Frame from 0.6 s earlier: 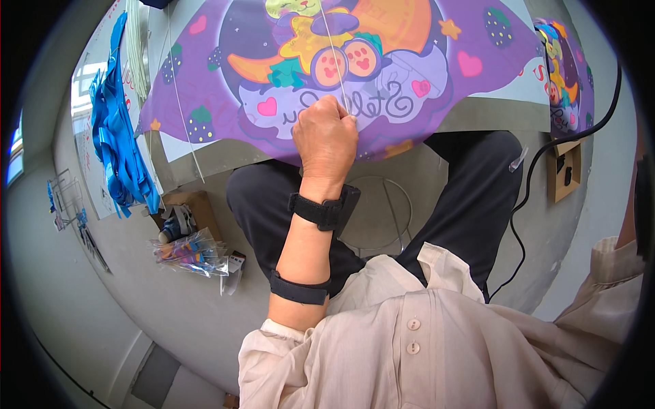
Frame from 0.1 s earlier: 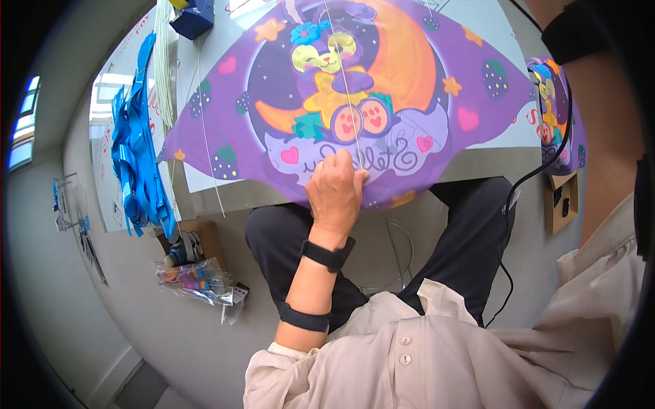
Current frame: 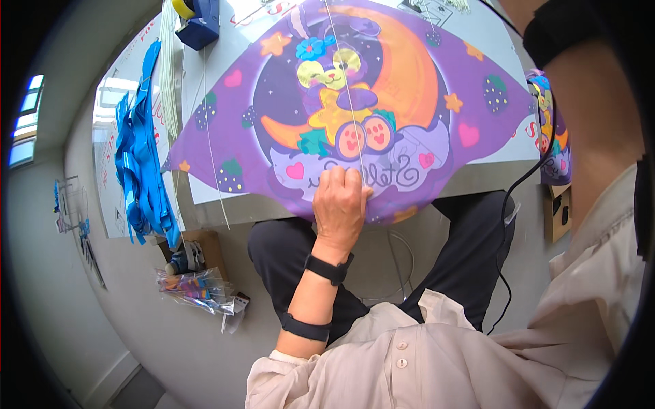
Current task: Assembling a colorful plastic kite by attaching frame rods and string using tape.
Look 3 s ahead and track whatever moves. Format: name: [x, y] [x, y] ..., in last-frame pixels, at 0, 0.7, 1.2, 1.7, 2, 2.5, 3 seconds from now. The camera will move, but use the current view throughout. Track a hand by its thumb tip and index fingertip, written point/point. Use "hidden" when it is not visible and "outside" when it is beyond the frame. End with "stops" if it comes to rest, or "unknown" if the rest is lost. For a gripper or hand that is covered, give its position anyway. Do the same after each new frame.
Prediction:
purple cartoon kite sail: [346, 100] [330, 100] [330, 101] [331, 103] [331, 102] [332, 101] [327, 93]
left hand: [367, 191]/[354, 186] [366, 207]/[366, 169] [368, 209]/[363, 159] [368, 210]/[364, 157] [367, 211]/[364, 159] [369, 210]/[364, 157] [369, 112]/[349, 69]

